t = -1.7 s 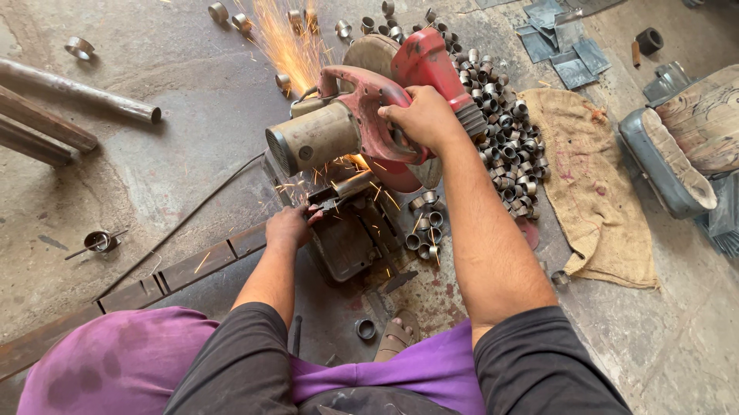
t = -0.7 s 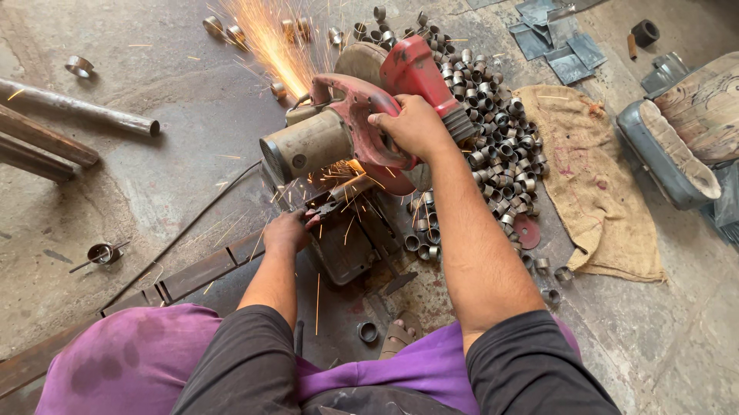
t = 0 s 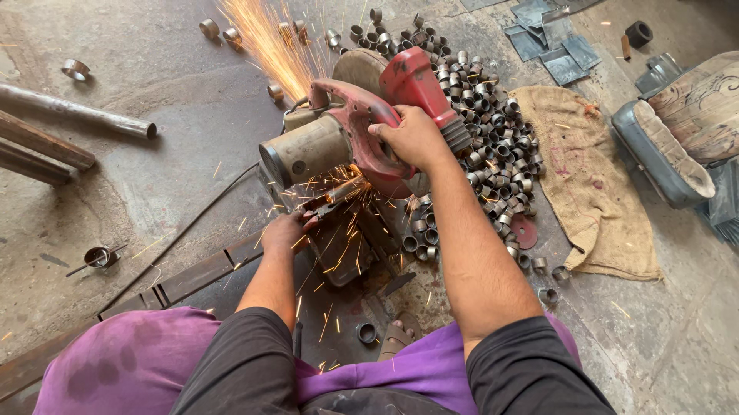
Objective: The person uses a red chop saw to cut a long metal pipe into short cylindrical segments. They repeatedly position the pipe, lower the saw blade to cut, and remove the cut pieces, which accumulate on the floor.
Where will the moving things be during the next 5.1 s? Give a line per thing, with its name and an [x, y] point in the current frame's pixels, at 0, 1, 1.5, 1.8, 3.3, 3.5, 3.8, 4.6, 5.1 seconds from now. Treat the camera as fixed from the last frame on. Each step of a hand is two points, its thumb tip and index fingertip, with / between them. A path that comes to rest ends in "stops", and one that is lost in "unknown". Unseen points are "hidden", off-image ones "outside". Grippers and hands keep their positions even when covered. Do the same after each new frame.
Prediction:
red chop saw: [359, 131] [363, 141] [366, 142] [368, 143] [368, 146] [368, 147] [370, 150] [347, 91] [337, 84]
red-handled pliers: [319, 210] [317, 210] [316, 208] [316, 209] [318, 207] [319, 207] [320, 207] [306, 205] [335, 212]
short metal pipe: [348, 190] [346, 191] [347, 190] [347, 190] [346, 190] [346, 189] [347, 190] [334, 176] [365, 193]
left hand: [316, 223]/[304, 208] [317, 223]/[303, 219] [317, 221]/[301, 215] [314, 223]/[301, 215] [319, 218]/[304, 211] [320, 219]/[303, 212] [321, 218]/[305, 209] [300, 218]/[288, 204] [335, 225]/[320, 217]
right hand: [372, 131]/[382, 130] [376, 146]/[385, 141] [378, 151]/[385, 141] [381, 156]/[388, 143] [383, 167]/[394, 149] [383, 167]/[393, 150] [386, 174]/[397, 156] [344, 69]/[357, 72] [331, 48]/[348, 55]

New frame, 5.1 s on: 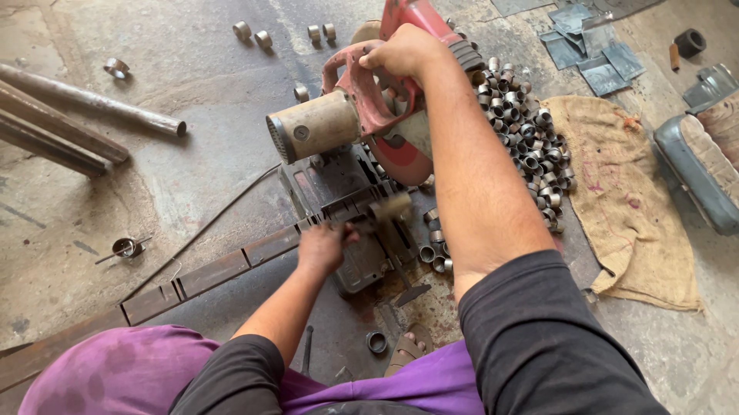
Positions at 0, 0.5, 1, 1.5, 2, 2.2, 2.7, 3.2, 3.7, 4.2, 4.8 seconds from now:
red chop saw: [369, 98] [367, 103] [365, 103] [371, 123] [377, 134] [378, 132] [379, 133] [381, 134] [382, 136] [384, 137] [388, 140]
red-handled pliers: [359, 225] [344, 216] [343, 217] [345, 218] [346, 217] [347, 216] stops
short metal pipe: [390, 207] [377, 198] stops
left hand: [359, 238]/[344, 228] [338, 230]/[329, 216] [339, 229]/[331, 219] [343, 227]/[332, 221] [348, 223]/[335, 220] [347, 223]/[335, 220] [349, 222]/[335, 217] [345, 225]/[337, 220] [348, 219]/[337, 215] [350, 220]/[339, 218] [351, 218]/[336, 213]
right hand: [366, 64]/[382, 71] [368, 71]/[385, 78] [368, 73]/[381, 80] [381, 114]/[391, 113] [392, 138]/[400, 136] [392, 137]/[399, 136] [392, 136]/[400, 132] [392, 136]/[401, 133] [392, 139]/[403, 137] [395, 142]/[405, 140] [397, 147]/[409, 143]

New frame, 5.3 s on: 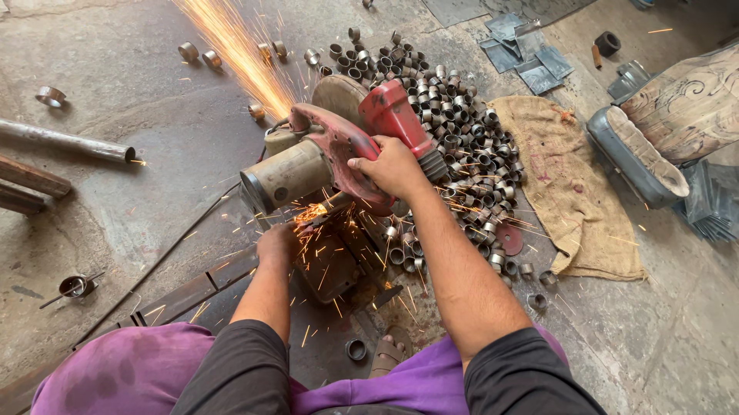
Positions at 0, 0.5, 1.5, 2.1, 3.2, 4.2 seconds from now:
red chop saw: [341, 154] [342, 158] [342, 164] [343, 166] [339, 163] [307, 124]
left hand: [296, 233]/[298, 221] [293, 243]/[294, 231] [291, 240]/[293, 231] [299, 236]/[292, 224] [311, 232]/[293, 225] [293, 234]/[289, 224]
right hand: [352, 164]/[362, 157] [355, 170]/[365, 159] [357, 183]/[367, 165] [358, 186]/[367, 169] [356, 181]/[360, 165] [306, 93]/[323, 90]

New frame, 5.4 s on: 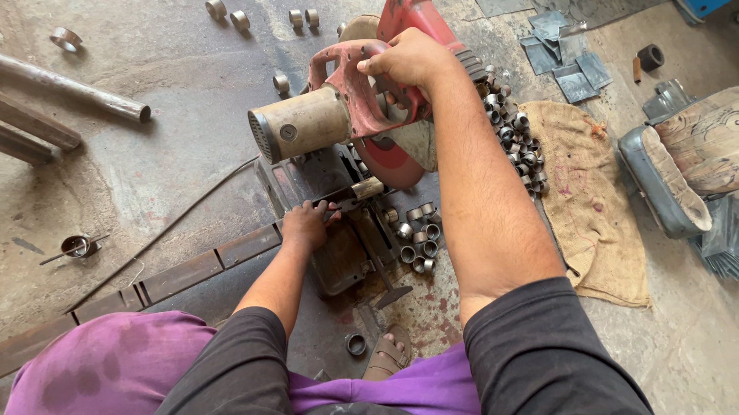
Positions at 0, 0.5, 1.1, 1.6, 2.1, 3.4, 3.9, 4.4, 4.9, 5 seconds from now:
red chop saw: [356, 100] [354, 99] [362, 113] [366, 120] [368, 120] [371, 123] [371, 125] [372, 127] stops
left hand: [332, 219]/[323, 205] [335, 217]/[325, 207] [342, 213]/[328, 206] [343, 211]/[327, 204] [342, 210]/[326, 203] [341, 208]/[325, 203] [339, 209]/[323, 203] [340, 209]/[322, 206] [321, 207]/[325, 200] [324, 200]/[318, 200]
right hand: [364, 71]/[379, 74] [363, 73]/[378, 76] [377, 110]/[385, 113] [381, 125]/[389, 129] [381, 123]/[391, 125] [379, 127]/[389, 125] [380, 129]/[391, 130] [383, 135]/[394, 134] [386, 141]/[397, 138] [386, 142]/[397, 139]

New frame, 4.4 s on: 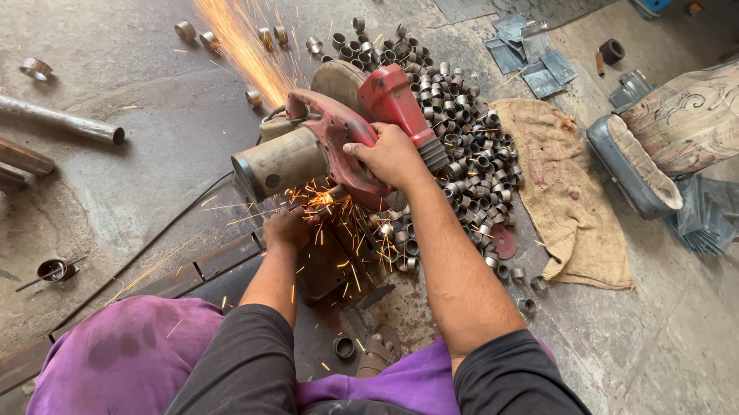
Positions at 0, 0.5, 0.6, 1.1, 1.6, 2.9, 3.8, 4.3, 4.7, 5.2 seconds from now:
red chop saw: [336, 142] [338, 143] [339, 145] [338, 148] [340, 152] [342, 156] [325, 118] [314, 112] stops
left hand: [317, 221]/[300, 219] [298, 220]/[302, 212] [302, 212]/[296, 212] [300, 214]/[296, 216] [298, 225]/[296, 219] [309, 209]/[299, 210] [307, 215]/[288, 215] [314, 212]/[306, 206] [319, 221]/[304, 217] [315, 219]/[303, 212]
right hand: [347, 150]/[359, 147] [351, 155]/[363, 150] [351, 156]/[363, 151] [351, 163]/[363, 151] [354, 170]/[366, 156] [357, 180]/[367, 162] [330, 105]/[340, 107] [314, 80]/[331, 83] [313, 77]/[332, 82] [315, 82]/[333, 89]

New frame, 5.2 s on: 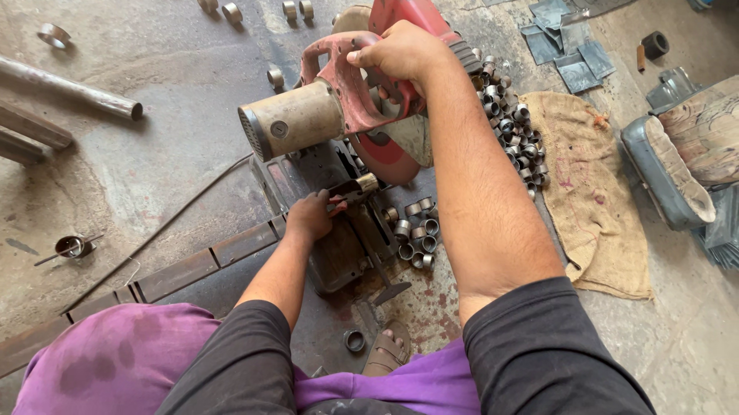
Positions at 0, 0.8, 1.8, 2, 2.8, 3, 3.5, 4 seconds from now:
red chop saw: [348, 95] [350, 94] [352, 94] [351, 92] [351, 97] [353, 98] [360, 96] [371, 84]
red-handled pliers: [343, 199] [392, 228] [358, 248] [343, 253] [316, 263] stops
short metal pipe: [367, 183] [410, 210] hidden hidden hidden hidden hidden hidden
left hand: [337, 209]/[325, 200] [386, 252]/[394, 230] [347, 256]/[341, 254] [330, 261]/[326, 259] [344, 185]/[339, 181] [316, 145]/[310, 144] [290, 134]/[291, 109] [293, 115]/[295, 97]
right hand: [352, 62]/[369, 71] [358, 65]/[370, 70] [359, 66]/[370, 72] [358, 67]/[372, 71] [357, 70]/[371, 74] [360, 70]/[374, 78] [379, 74]/[396, 39] [504, 215]/[513, 190]

